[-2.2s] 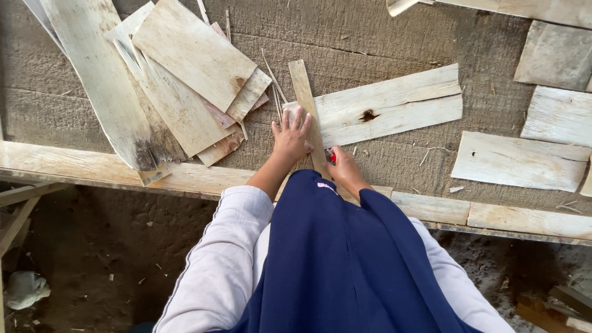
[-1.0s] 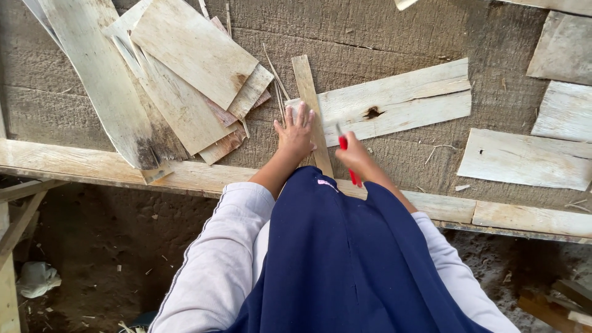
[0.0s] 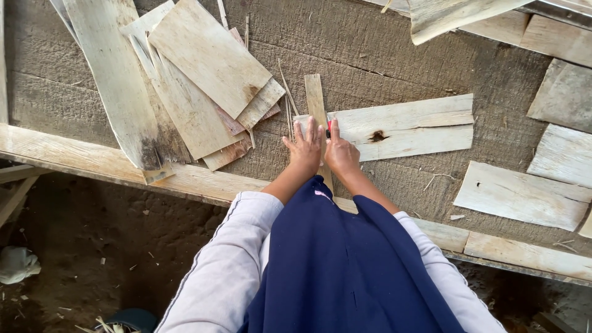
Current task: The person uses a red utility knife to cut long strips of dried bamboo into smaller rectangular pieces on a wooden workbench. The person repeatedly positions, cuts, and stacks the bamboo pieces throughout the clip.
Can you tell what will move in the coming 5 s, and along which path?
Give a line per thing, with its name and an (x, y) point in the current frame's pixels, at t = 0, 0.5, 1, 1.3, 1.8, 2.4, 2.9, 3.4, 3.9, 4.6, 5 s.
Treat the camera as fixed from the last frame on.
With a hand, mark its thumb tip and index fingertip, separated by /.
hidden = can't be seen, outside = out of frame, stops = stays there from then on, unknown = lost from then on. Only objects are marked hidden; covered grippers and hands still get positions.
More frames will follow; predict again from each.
red utility knife: (330, 132) (330, 147) (330, 176) (331, 182) (337, 154) (327, 136) (328, 156) (329, 171) (329, 181) (341, 169) (327, 131)
right hand: (329, 141)/(335, 120) (328, 155)/(334, 134) (333, 191)/(336, 163) (335, 199)/(336, 171) (338, 163)/(339, 138) (328, 146)/(328, 120) (331, 169)/(330, 141) (334, 186)/(331, 156) (332, 195)/(331, 166) (340, 182)/(343, 156) (329, 141)/(329, 116)

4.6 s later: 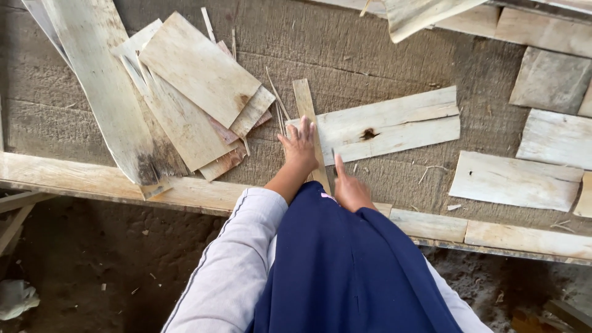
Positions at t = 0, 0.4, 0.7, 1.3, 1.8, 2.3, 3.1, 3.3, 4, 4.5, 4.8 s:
red utility knife: (336, 166) (320, 131) (321, 139) (323, 168) (326, 170) (326, 178) (333, 191) (334, 160) (322, 140) (323, 154) (326, 164)
left hand: (309, 166)/(312, 126) (310, 162)/(311, 125) (312, 162)/(311, 125) (320, 161)/(310, 126) (311, 168)/(310, 130) (311, 157)/(312, 129) (309, 163)/(311, 130) (310, 163)/(312, 129) (319, 156)/(313, 130) (316, 165)/(313, 130) (312, 165)/(312, 129)
right hand: (336, 179)/(336, 153) (322, 140)/(320, 116) (322, 148)/(320, 123) (330, 183)/(324, 152) (328, 180)/(327, 155) (330, 191)/(327, 161) (328, 197)/(331, 168) (335, 169)/(335, 143) (325, 147)/(324, 121) (327, 164)/(325, 137) (332, 177)/(327, 148)

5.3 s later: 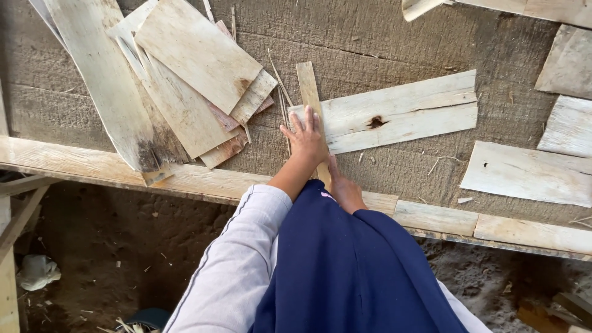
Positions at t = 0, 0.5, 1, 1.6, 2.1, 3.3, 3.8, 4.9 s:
red utility knife: (335, 163) (339, 171) (344, 179) (323, 146) (371, 112) (346, 125) (346, 125) (352, 97)
narrow wooden straightedge: (314, 119) (317, 122) (317, 122) (313, 125) (355, 90) (360, 91) (358, 93) (288, 70)
left hand: (320, 155)/(316, 116) (317, 154)/(318, 117) (316, 156)/(317, 115) (298, 136)/(293, 125) (311, 130)/(294, 126) (317, 119)/(311, 120) (321, 119)/(318, 120) (297, 123)/(300, 123)
right hand: (332, 187)/(329, 154) (329, 193)/(333, 159) (344, 192)/(346, 162) (317, 155)/(331, 145) (364, 126)/(376, 112) (346, 136)/(347, 118) (346, 137)/(347, 118) (356, 106)/(352, 95)

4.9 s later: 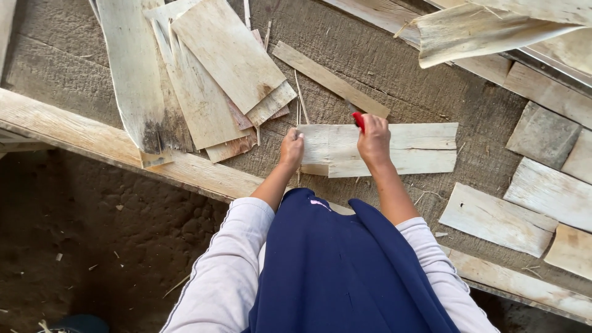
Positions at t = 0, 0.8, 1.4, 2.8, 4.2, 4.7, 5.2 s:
red utility knife: (360, 121) (339, 126) (331, 149) (337, 151) (331, 161) (328, 164) (327, 170)
pale bamboo strip with dark knot hole: (379, 149) (384, 142) (355, 140) (376, 139) stops
left hand: (302, 135)/(304, 137) (336, 122)/(337, 117) (308, 114)/(305, 130) (320, 122)/(324, 129) (304, 145)/(318, 130) stops
right hand: (362, 129)/(360, 119) (349, 132)/(348, 125) (332, 155)/(330, 143) (350, 160)/(345, 140) (318, 148)/(328, 148) (319, 152)/(327, 152) (316, 160)/(325, 159)

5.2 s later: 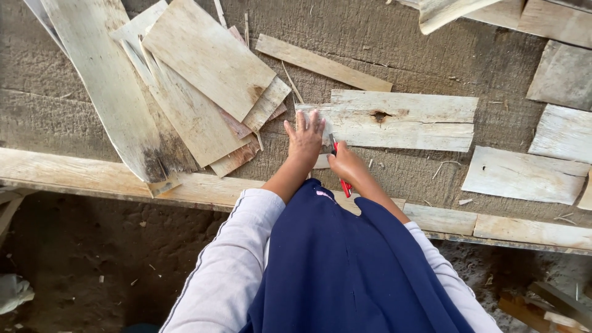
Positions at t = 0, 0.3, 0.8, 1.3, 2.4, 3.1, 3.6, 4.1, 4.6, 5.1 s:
red utility knife: (339, 166) (341, 161) (353, 148) (347, 134) (348, 163) (355, 130) (371, 96) (370, 84) (341, 162) (335, 170)
narrow wooden straightedge: (324, 65) (324, 65) (324, 65) (324, 65) (324, 65) (324, 65) (324, 65) (320, 46) (329, 107) (327, 112)
left hand: (311, 143)/(322, 124) (319, 138)/(320, 111) (329, 124)/(330, 116) (326, 150)/(330, 125) (327, 150)/(332, 127) (328, 144)/(339, 117) (341, 107)/(344, 97) (348, 89)/(333, 72) (330, 140)/(325, 130) (316, 150)/(325, 130)
right hand: (326, 159)/(335, 155) (328, 158)/(338, 157) (341, 144)/(350, 147) (342, 136)/(345, 137) (338, 143)/(340, 146) (349, 131)/(355, 129) (359, 95)/(365, 77) (360, 85)/(368, 77) (327, 166)/(341, 151) (324, 174)/(339, 158)

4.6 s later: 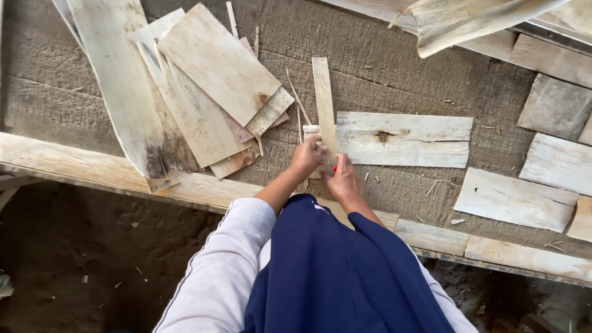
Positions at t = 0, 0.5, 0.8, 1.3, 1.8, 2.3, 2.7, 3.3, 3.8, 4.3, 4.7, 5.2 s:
red utility knife: (335, 170) (329, 178) (328, 180) (330, 180) (336, 187) (332, 184) (331, 183) (331, 182) (334, 181) (348, 172) (346, 166) (343, 151)
left hand: (325, 148)/(321, 140) (312, 158)/(321, 139) (322, 161)/(324, 135) stops
right hand: (321, 173)/(336, 160) (318, 181)/(334, 167) (317, 179)/(333, 165) (318, 179)/(337, 158) (317, 181)/(336, 159) (317, 181)/(336, 158) (318, 181)/(335, 158) (317, 182)/(335, 158) (324, 180)/(335, 161) (337, 149)/(343, 145) (336, 143)/(342, 137) (335, 150)/(343, 144)

